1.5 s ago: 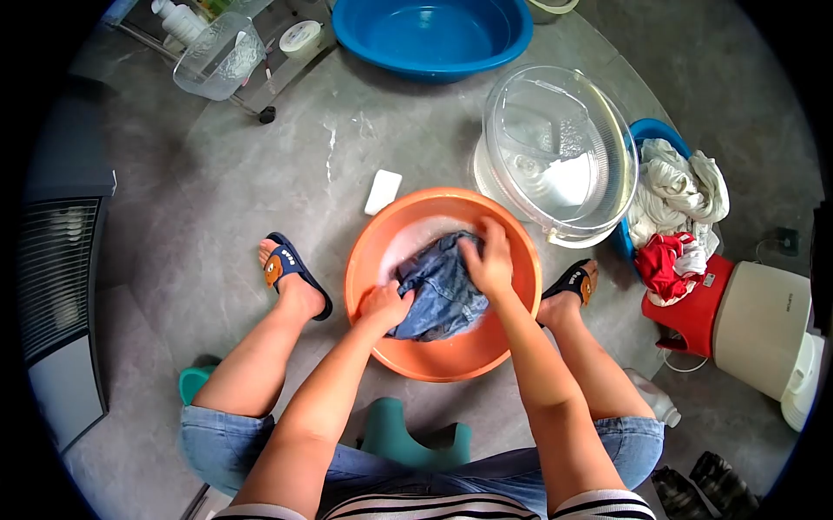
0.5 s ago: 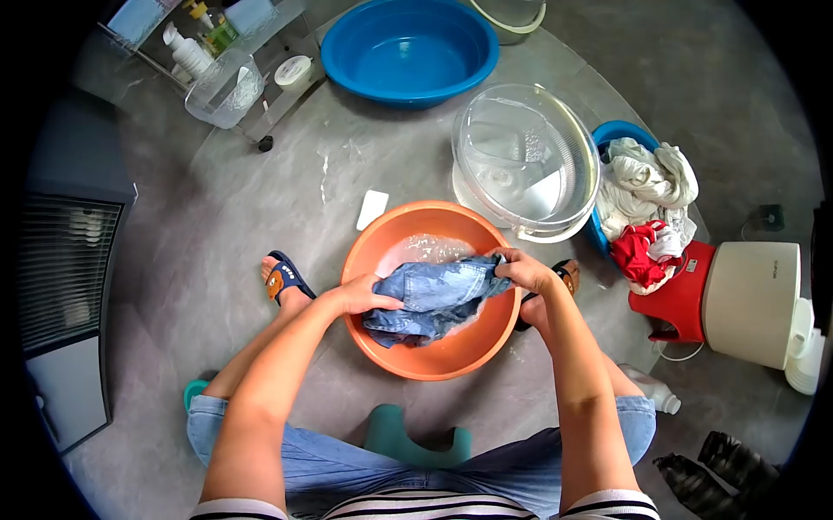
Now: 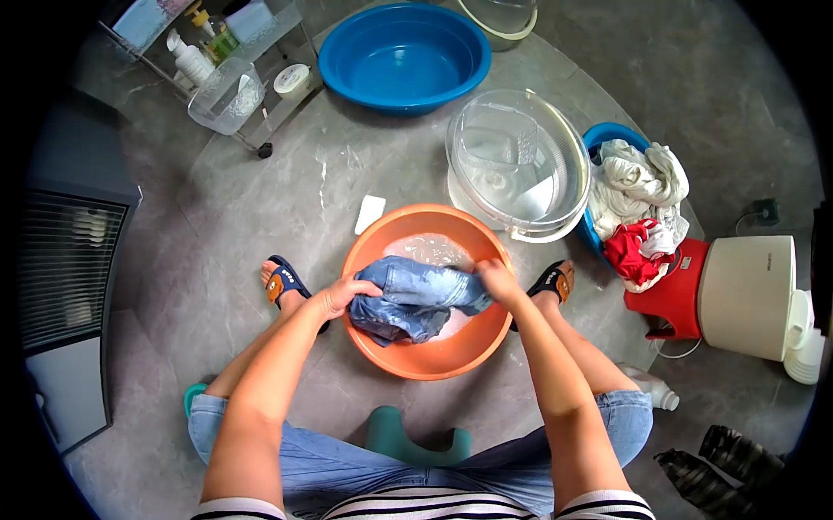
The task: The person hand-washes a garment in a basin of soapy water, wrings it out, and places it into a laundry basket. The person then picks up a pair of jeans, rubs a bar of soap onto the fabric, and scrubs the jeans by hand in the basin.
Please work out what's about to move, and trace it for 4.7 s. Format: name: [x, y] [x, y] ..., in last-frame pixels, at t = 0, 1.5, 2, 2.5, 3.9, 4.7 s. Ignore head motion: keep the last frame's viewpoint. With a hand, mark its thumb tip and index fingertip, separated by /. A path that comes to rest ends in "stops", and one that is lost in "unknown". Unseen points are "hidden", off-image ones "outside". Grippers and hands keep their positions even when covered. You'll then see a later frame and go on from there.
blue denim jeans: [414, 298] [415, 286] [417, 292] [428, 285] [422, 313] [430, 283]
left hand: [380, 293]/[393, 284] [406, 269]/[388, 244] [393, 256]/[408, 261] [397, 265]/[384, 248] [405, 338]/[402, 318] [405, 257]/[411, 253]
right hand: [477, 268]/[478, 261] [436, 259]/[447, 244] [374, 305]/[379, 298] [456, 285]/[469, 270] [449, 344]/[453, 315] [469, 249]/[470, 241]

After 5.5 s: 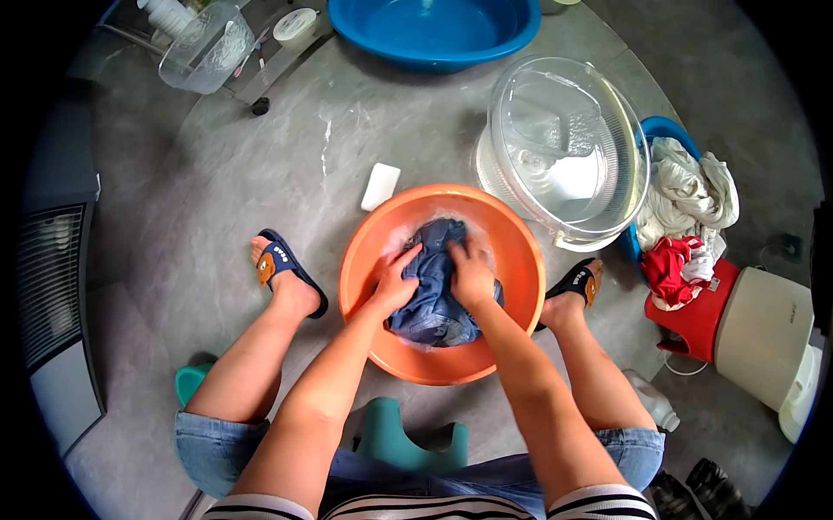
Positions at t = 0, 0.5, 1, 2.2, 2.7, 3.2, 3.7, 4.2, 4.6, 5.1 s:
blue denim jeans: [435, 289] [433, 291] [427, 286] [429, 287] [435, 283] [430, 297] [422, 307] [435, 299] [441, 283] [433, 305]
left hand: [411, 283]/[416, 246] [424, 250]/[442, 259] [421, 237]/[422, 234] [417, 274]/[414, 231] [411, 257]/[426, 259] [403, 272]/[417, 244] [422, 261]/[432, 263] [418, 285]/[430, 283] [421, 312]/[375, 268] [418, 295]/[422, 250]
right hand: [455, 270]/[455, 242] [428, 252]/[436, 256] [421, 274]/[413, 260] [445, 278]/[455, 240] [385, 304]/[399, 295] [431, 287]/[421, 254] [428, 263]/[432, 266] [462, 286]/[467, 271] [464, 278]/[489, 254] [460, 291]/[459, 287]

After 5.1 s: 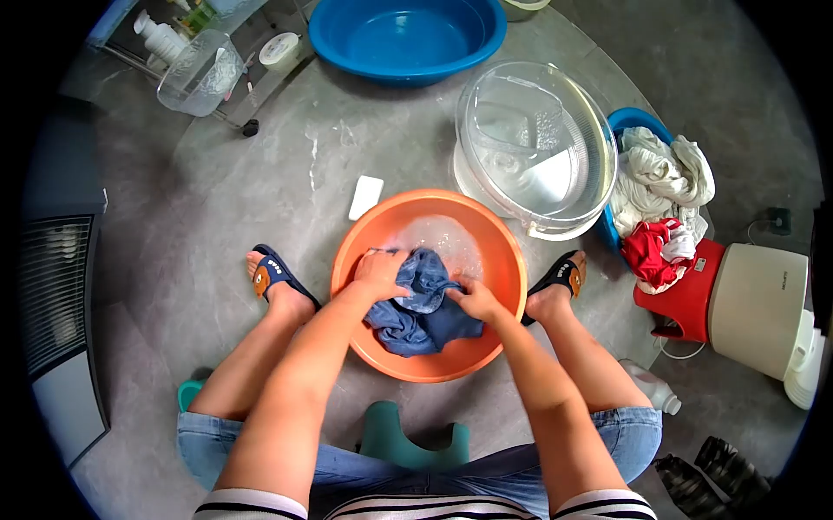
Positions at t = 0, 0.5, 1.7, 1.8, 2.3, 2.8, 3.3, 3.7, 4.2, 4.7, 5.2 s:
blue denim jeans: [422, 305] [429, 289] [426, 294] [427, 294] [433, 304] [426, 294] [424, 300] [422, 297] [435, 298] [431, 303] [426, 311]
left hand: [406, 297]/[408, 254] [416, 276]/[406, 237] [412, 273]/[420, 245] [412, 269]/[417, 242] [420, 298]/[410, 263] [423, 286]/[416, 251] [410, 282]/[405, 258] [418, 295]/[424, 289] [397, 309]/[416, 315] [410, 361]/[400, 333] [396, 350]/[422, 336]
right hand: [447, 291]/[446, 288] [431, 284]/[437, 245] [428, 275]/[426, 246] [429, 266]/[425, 238] [447, 262]/[435, 271] [426, 280]/[425, 245] [452, 287]/[462, 260] [452, 292]/[463, 270] [389, 347]/[404, 347] [462, 337]/[455, 314] [451, 365]/[471, 344]

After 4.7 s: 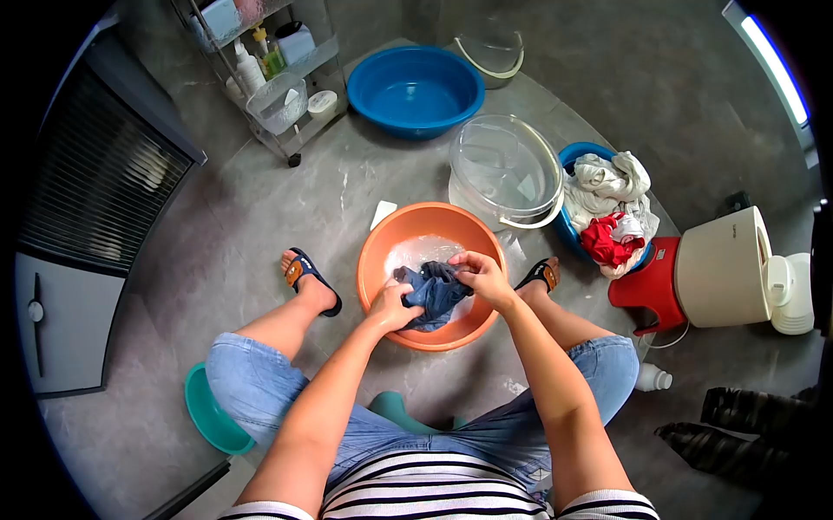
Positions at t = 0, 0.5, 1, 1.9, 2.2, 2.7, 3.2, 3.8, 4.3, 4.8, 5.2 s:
blue denim jeans: [432, 292] [429, 286] [428, 299] [416, 291] [425, 291] [429, 272] [422, 280] stops
white bar of soap: [383, 213] [383, 213] [383, 213] [383, 213] [383, 213] [383, 213] [383, 213] [383, 213] [380, 220] [380, 186] [429, 267]
left hand: [417, 311]/[410, 292] [412, 261]/[428, 271] [425, 267]/[440, 270] [399, 241]/[405, 244] [412, 295]/[408, 259] [363, 229]/[376, 220] [372, 302]/[391, 299] [361, 227]/[361, 221] [369, 222]/[371, 223] [356, 185]/[368, 190] [391, 267]/[375, 269]
right hand: [456, 278]/[450, 263] [448, 271]/[460, 259] [434, 261]/[445, 273] [435, 308]/[439, 275] [447, 292]/[468, 287] [510, 240]/[512, 236] [484, 299]/[480, 297] [401, 207]/[402, 203] [371, 213]/[391, 200] [370, 181]/[372, 178] [413, 267]/[416, 264]

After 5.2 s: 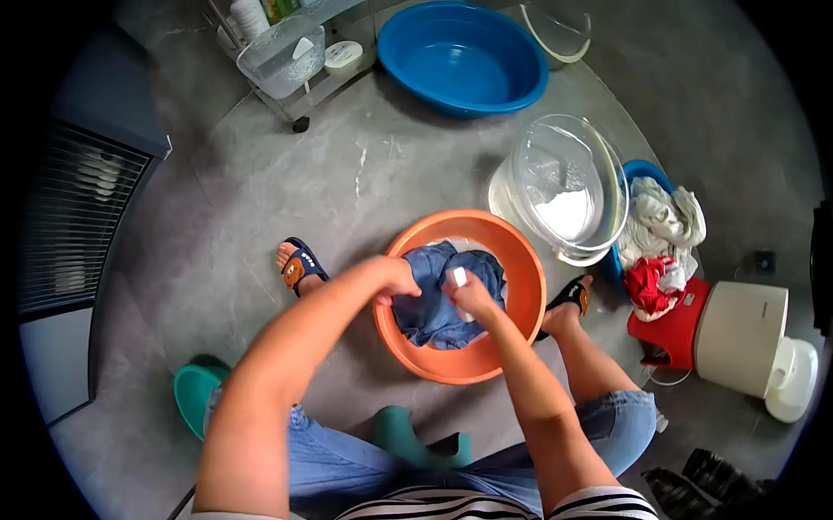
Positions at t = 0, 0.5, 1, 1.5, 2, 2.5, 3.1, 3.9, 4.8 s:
blue denim jeans: [442, 296] [458, 294] [464, 315] [453, 328] [448, 321] [429, 312] [460, 321] [443, 317] [441, 322]
white bar of soap: [461, 289] [455, 329] [428, 412] [448, 373] [463, 346] [461, 386] [428, 393] [466, 366] [440, 351]
left hand: [420, 295]/[397, 290] [438, 307]/[439, 315] [420, 341]/[457, 332] [411, 355]/[466, 344] [440, 342]/[468, 339] [436, 350]/[465, 343] [393, 344]/[443, 347] [416, 330]/[450, 339] [411, 335]/[455, 325]
right hand: [442, 288]/[447, 284] [437, 343]/[452, 329] [416, 424]/[437, 391] [429, 383]/[477, 347] [456, 364]/[471, 342] [437, 400]/[476, 365] [414, 403]/[424, 371] [453, 375]/[460, 355] [426, 356]/[466, 327]

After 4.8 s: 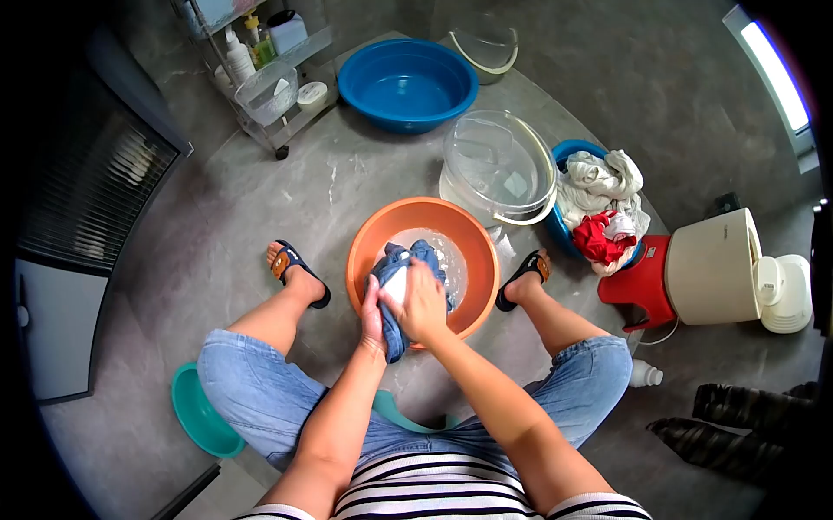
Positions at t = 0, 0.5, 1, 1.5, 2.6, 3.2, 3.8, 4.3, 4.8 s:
blue denim jeans: [405, 289] [415, 291] [414, 280] [431, 292] [415, 291] [414, 279] [408, 285] [406, 297] [410, 289]
white bar of soap: [396, 287] [449, 258] [421, 322] [457, 255] [409, 339] [392, 287] [385, 310] [396, 287] [420, 287]
left hand: [370, 276]/[407, 270] [434, 302]/[442, 303] [378, 255]/[420, 257] [416, 279]/[431, 269] [395, 277]/[421, 282] [361, 272]/[412, 269] [361, 272]/[405, 254] [358, 274]/[400, 265] [374, 264]/[423, 266]
right hand: [383, 291]/[415, 266] [430, 265]/[433, 254] [419, 332]/[417, 316] [438, 262]/[436, 250] [406, 351]/[404, 324] [371, 297]/[403, 273] [371, 318]/[390, 284] [380, 291]/[401, 259] [411, 299]/[414, 278]

